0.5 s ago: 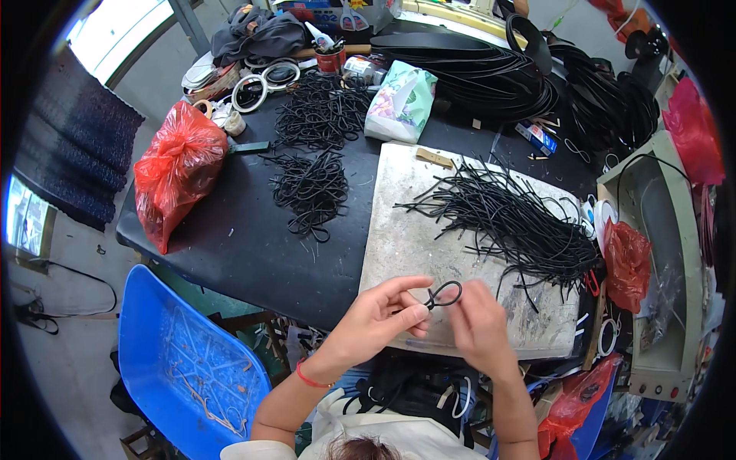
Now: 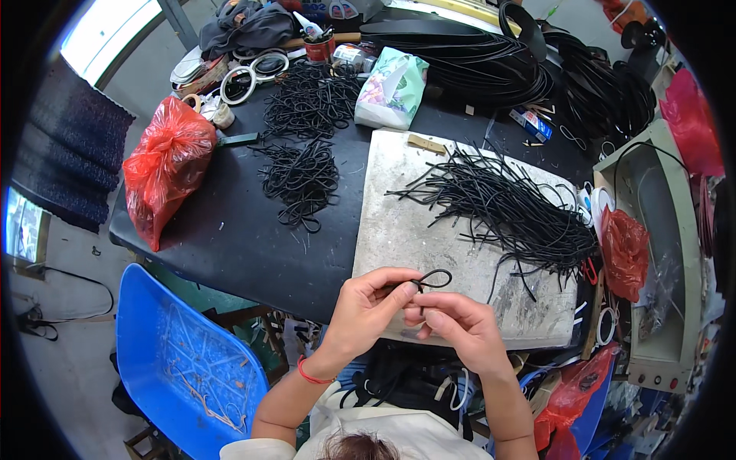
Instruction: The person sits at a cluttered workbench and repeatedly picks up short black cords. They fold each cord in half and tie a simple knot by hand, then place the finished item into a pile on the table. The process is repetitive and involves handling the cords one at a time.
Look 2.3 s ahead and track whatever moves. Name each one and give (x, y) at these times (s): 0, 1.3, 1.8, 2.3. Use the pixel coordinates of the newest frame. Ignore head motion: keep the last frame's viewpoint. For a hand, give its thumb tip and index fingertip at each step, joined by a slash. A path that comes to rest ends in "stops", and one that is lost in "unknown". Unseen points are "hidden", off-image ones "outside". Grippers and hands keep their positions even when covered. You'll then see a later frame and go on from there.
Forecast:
short black cord: (424, 284) (436, 306) (444, 302) (443, 295)
left hand: (412, 288)/(419, 276) (432, 322)/(430, 281) (441, 314)/(438, 311) (434, 310)/(439, 304)
right hand: (429, 318)/(420, 304) (449, 282)/(451, 277) (452, 280)/(452, 280) (463, 265)/(456, 270)

